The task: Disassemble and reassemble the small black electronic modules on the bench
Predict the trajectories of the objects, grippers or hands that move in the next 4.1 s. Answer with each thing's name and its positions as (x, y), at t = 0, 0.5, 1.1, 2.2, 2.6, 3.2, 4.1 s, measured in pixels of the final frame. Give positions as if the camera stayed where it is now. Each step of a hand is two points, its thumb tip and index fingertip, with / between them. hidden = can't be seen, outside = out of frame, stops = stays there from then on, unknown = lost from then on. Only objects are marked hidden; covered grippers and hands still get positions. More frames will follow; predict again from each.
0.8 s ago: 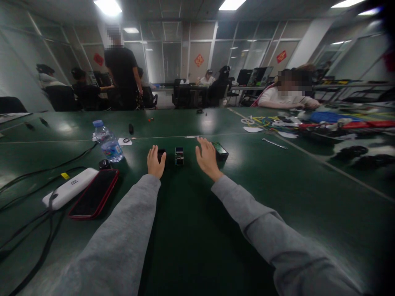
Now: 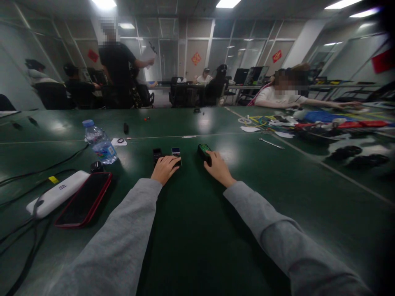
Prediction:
black plastic module case: (206, 155) (208, 155) (204, 155) (194, 155) (191, 155) (206, 153) (209, 153)
green circuit board with small screen: (206, 150) (208, 151) (204, 153) hidden hidden (192, 156) (193, 154)
left hand: (178, 167)/(181, 159) (177, 166)/(180, 159) (177, 166)/(180, 159) (177, 166)/(181, 159) (177, 166)/(180, 159) (159, 156)/(161, 150) (167, 160)/(168, 156)
right hand: (205, 162)/(207, 151) (208, 159)/(215, 149) (203, 162)/(208, 152) (194, 164)/(194, 153) (191, 164)/(191, 152) (209, 158)/(209, 150) (193, 163)/(193, 153)

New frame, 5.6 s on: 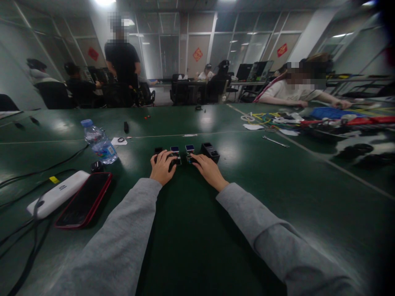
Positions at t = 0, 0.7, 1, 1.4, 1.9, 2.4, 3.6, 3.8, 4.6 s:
black plastic module case: (210, 152) (207, 152) (205, 152) (201, 154) stops
left hand: (175, 166)/(177, 158) (162, 157)/(164, 151) (158, 157)/(160, 151) (158, 156)/(159, 150) (162, 156)/(161, 149) (163, 155)/(161, 149) (176, 165)/(176, 159) (177, 165)/(177, 159) (177, 163)/(174, 155)
right hand: (195, 163)/(191, 155) (209, 154)/(210, 146) (207, 156)/(207, 149) (202, 158)/(202, 151) (201, 159)/(202, 150) (201, 159)/(202, 150) (194, 164)/(193, 154) stops

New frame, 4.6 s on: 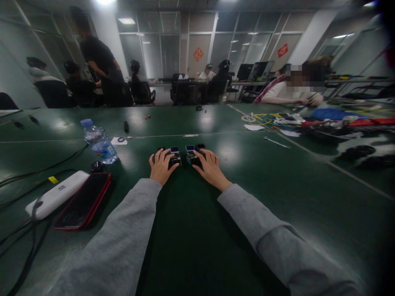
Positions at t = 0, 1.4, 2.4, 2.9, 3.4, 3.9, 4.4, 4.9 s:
left hand: (178, 164)/(174, 155) (177, 162)/(172, 155) (178, 164)/(174, 155) (177, 164)/(173, 152) (173, 159)/(165, 149) (160, 154)/(159, 150) (157, 154)/(158, 150) (169, 157)/(166, 150)

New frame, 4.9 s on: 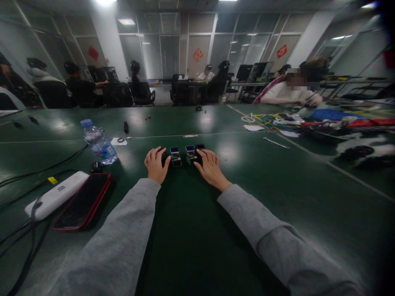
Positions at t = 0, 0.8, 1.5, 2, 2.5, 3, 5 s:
left hand: (169, 158)/(166, 150) (176, 166)/(177, 159) (157, 156)/(161, 150) (151, 164)/(154, 157) (151, 164)/(154, 157) unknown
right hand: (196, 163)/(197, 151) (197, 163)/(194, 155) (215, 152)/(215, 143) (204, 156)/(202, 150) (201, 161)/(201, 152) (208, 155)/(214, 149) unknown

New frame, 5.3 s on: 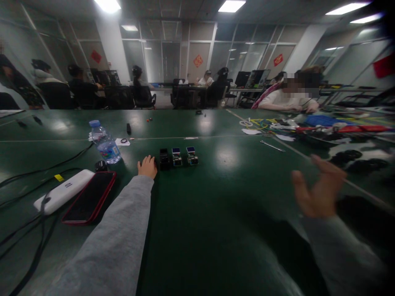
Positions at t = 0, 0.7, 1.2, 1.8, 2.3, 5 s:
green circuit board with small screen: (192, 155) (195, 157) (196, 156) (197, 157) (200, 156) hidden

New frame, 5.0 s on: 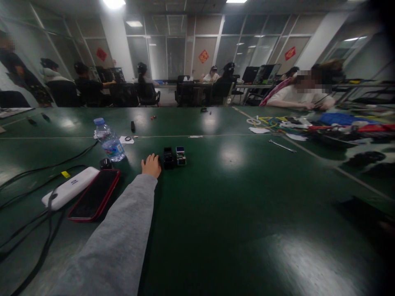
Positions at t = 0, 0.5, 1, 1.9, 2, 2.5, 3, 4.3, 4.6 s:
green circuit board with small screen: (181, 156) (181, 156) (181, 156) (181, 156) (181, 156) (181, 156) (182, 156) (184, 157) (189, 160)
black plastic module case: hidden hidden (290, 186) (188, 193) stops
green circuit board with small screen: hidden hidden (293, 181) (187, 191) stops

